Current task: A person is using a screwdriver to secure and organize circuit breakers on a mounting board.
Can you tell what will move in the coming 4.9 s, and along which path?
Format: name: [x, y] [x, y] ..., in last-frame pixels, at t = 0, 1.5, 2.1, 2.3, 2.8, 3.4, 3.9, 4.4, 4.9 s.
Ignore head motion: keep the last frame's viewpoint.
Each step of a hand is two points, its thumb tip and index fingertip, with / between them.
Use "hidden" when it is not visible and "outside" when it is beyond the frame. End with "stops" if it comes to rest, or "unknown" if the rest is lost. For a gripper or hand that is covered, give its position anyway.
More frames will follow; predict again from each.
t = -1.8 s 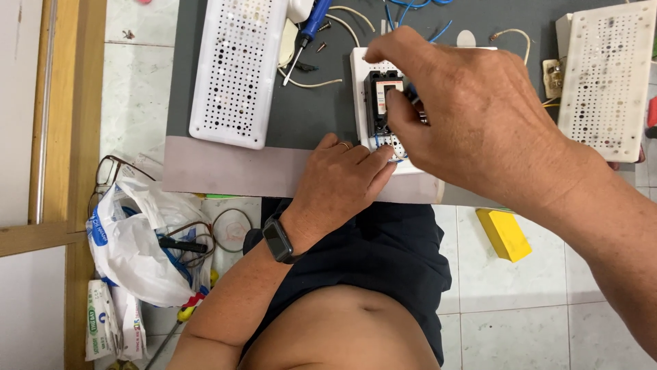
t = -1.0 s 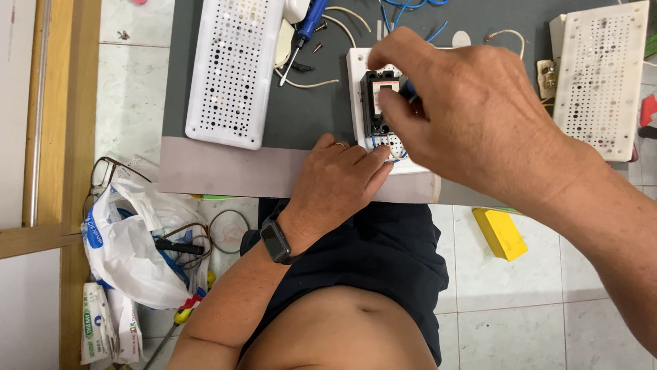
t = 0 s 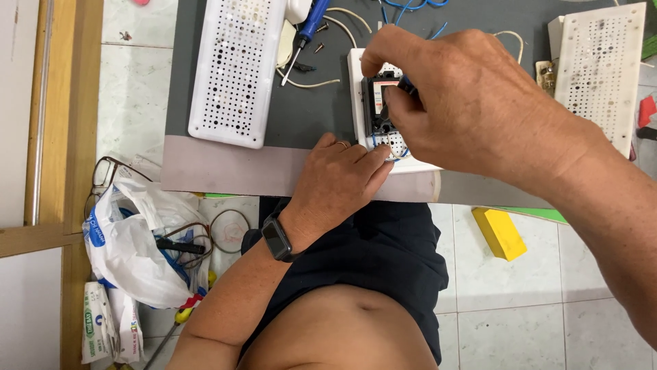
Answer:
blue-handled screwdriver with thick dark shaft: [407, 88] [417, 96] [428, 89] [427, 94] [416, 91] [432, 82] [416, 89] [422, 82] [419, 94]
right hand: [406, 89]/[378, 71] [412, 99]/[432, 82] [403, 94]/[460, 81] [416, 100]/[450, 79] [406, 92]/[405, 85] [405, 76]/[409, 68] [403, 85]/[388, 65] [393, 68]/[406, 73] [386, 74]/[395, 63]

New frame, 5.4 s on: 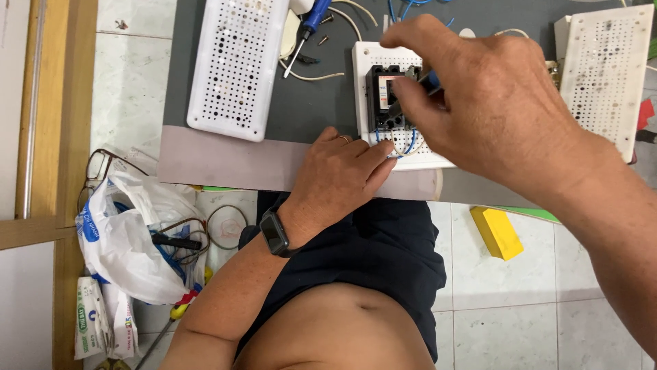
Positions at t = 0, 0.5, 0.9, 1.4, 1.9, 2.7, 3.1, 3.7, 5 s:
right hand: [409, 76]/[391, 44] [420, 90]/[383, 43] [410, 81]/[393, 46] [405, 62]/[401, 58] [397, 81]/[381, 38] [417, 81]/[380, 41] [425, 86]/[383, 45] [399, 75]/[392, 49] [398, 77]/[390, 44]

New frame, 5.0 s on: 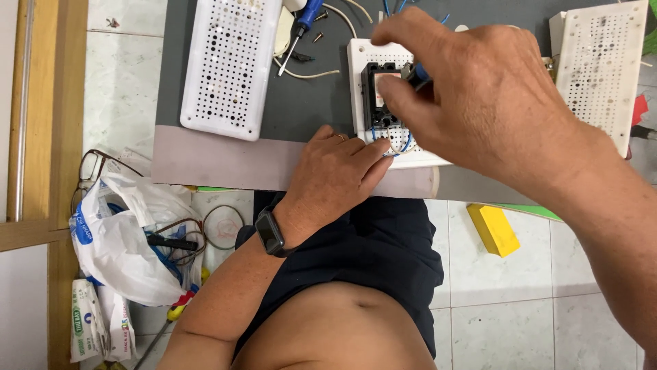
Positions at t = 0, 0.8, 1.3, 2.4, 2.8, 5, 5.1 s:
blue-handled screwdriver with thick dark shaft: [415, 77] [425, 79] [425, 73] [432, 91] [437, 87] [546, 40] [469, 55]
left hand: [387, 155]/[382, 146] [388, 154]/[382, 147] [388, 155]/[382, 148] [387, 156]/[381, 147] [387, 154]/[380, 148] [442, 132]/[440, 136] [417, 137]/[412, 132]
right hand: [394, 74]/[386, 41] [400, 73]/[393, 57] [392, 73]/[418, 70] [421, 103]/[466, 73] [404, 83]/[436, 87] [522, 47]/[504, 16] [456, 59]/[445, 30]

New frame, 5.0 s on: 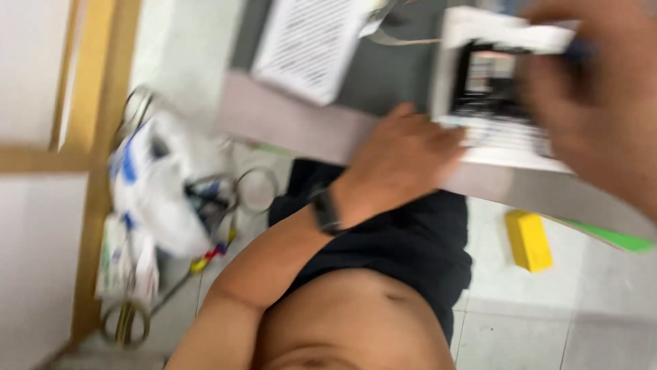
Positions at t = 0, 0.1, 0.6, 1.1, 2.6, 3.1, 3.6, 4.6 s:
blue-handled screwdriver with thick dark shaft: [575, 51] [488, 69] [450, 78] [467, 85] [462, 86] [442, 102] [441, 84] [463, 82]
left hand: [459, 145]/[456, 149] [431, 150]/[426, 145] [409, 158]/[406, 156] stops
right hand: [548, 58]/[527, 26] [473, 72]/[461, 42] [453, 82]/[424, 52] [449, 95]/[470, 79] [432, 67]/[447, 69] [455, 111]/[416, 74] [417, 69]/[435, 80] [438, 76]/[425, 76]

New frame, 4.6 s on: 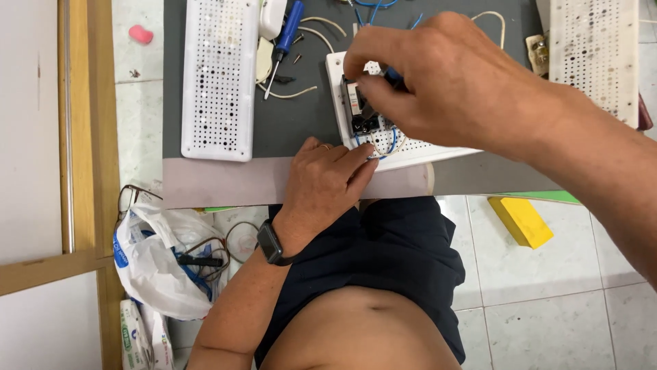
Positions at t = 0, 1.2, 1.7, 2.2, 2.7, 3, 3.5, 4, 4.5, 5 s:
blue-handled screwdriver with thick dark shaft: [391, 77] [393, 88] [394, 88] [403, 89] [414, 86] [414, 85] [405, 93] [395, 83] [401, 90] [386, 108]
right hand: [368, 75]/[358, 77] [385, 95]/[410, 69] [365, 96]/[413, 69] [394, 73]/[447, 78] [389, 113]/[431, 79] [382, 102]/[434, 73] [397, 106]/[410, 77] [383, 95]/[402, 73] [370, 98]/[433, 86] [386, 121]/[400, 98]

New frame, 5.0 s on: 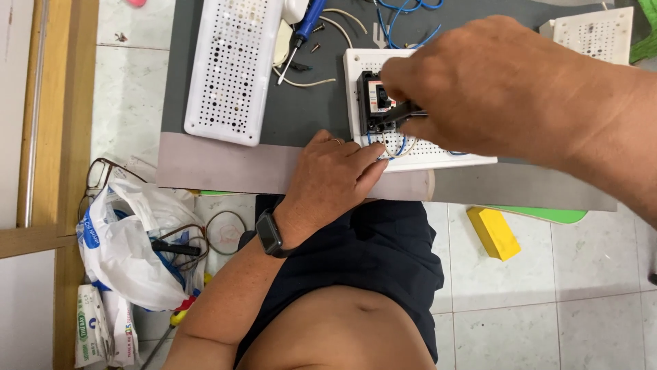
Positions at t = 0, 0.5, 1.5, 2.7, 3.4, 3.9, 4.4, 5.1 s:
blue-handled screwdriver with thick dark shaft: [407, 109] hidden hidden [425, 83] [413, 77] [412, 79] [417, 75] [420, 78]
right hand: [406, 122]/[421, 101] [382, 108]/[427, 98] [378, 87]/[414, 88] [420, 59]/[431, 69] [416, 86]/[386, 54] [404, 83]/[394, 63] [393, 76]/[395, 56] [421, 80]/[393, 53]

